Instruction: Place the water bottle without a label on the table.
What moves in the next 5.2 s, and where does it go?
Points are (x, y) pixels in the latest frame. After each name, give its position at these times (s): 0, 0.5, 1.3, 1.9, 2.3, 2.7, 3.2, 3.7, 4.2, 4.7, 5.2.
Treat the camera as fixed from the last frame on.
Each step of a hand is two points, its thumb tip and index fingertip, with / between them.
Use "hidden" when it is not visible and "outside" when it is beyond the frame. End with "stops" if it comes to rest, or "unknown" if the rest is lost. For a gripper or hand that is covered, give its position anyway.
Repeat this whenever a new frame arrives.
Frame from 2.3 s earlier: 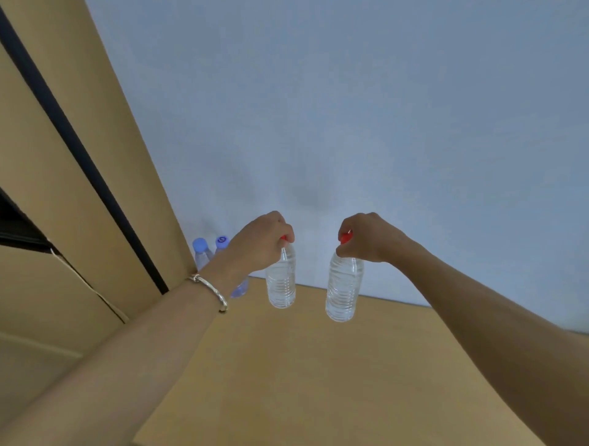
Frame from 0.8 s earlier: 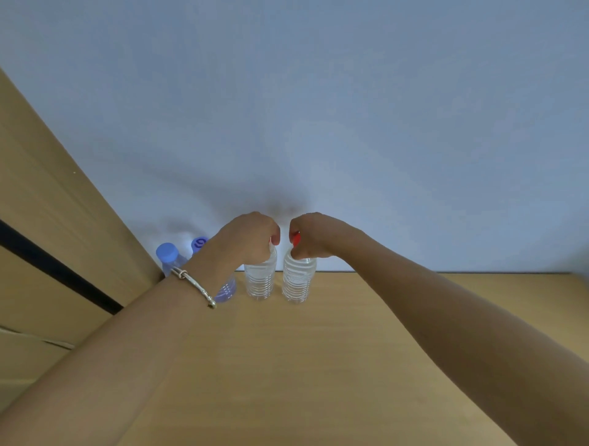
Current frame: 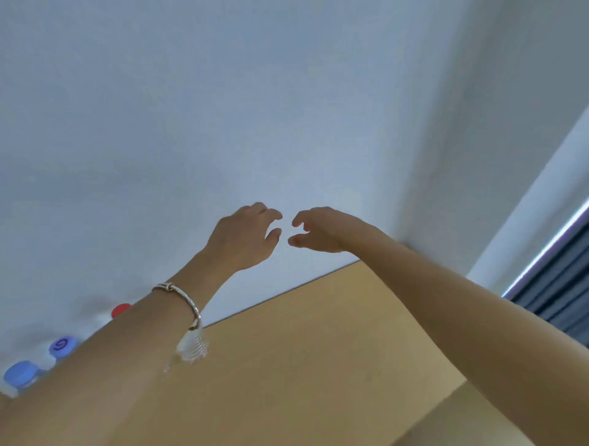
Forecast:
left hand: (279, 224)/(281, 209) outside unknown
right hand: (287, 237)/(290, 221) outside unknown

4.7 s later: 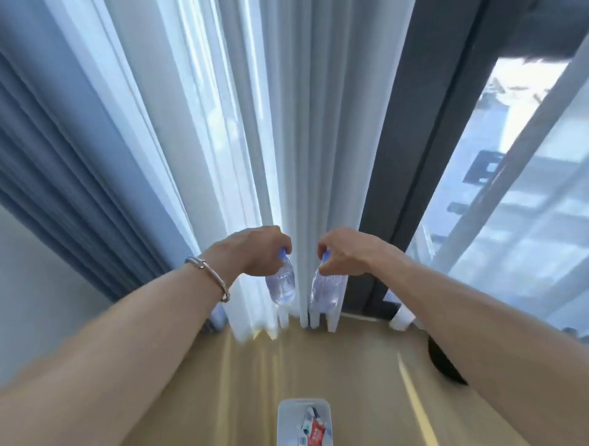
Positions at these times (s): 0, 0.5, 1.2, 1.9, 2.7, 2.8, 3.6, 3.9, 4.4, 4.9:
small smooth bottle with blue cap: (281, 279) outside hidden outside hidden hidden hidden hidden hidden hidden
small smooth bottle with blue cap: (327, 283) (397, 54) outside (168, 143) hidden hidden hidden hidden hidden hidden
left hand: (283, 255)/(291, 249) outside unknown
right hand: (320, 266)/(317, 259) outside unknown

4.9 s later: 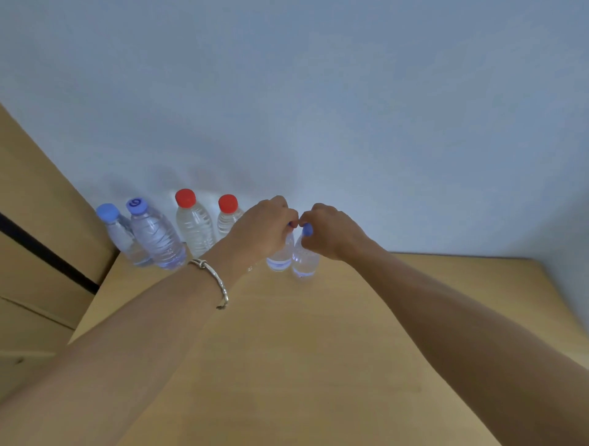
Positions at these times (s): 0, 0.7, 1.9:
left hand: (288, 221)/(294, 220) (278, 222)/(283, 225) (289, 215)/(288, 183)
right hand: (310, 234)/(298, 224) (299, 226)/(293, 219) (288, 223)/(291, 210)

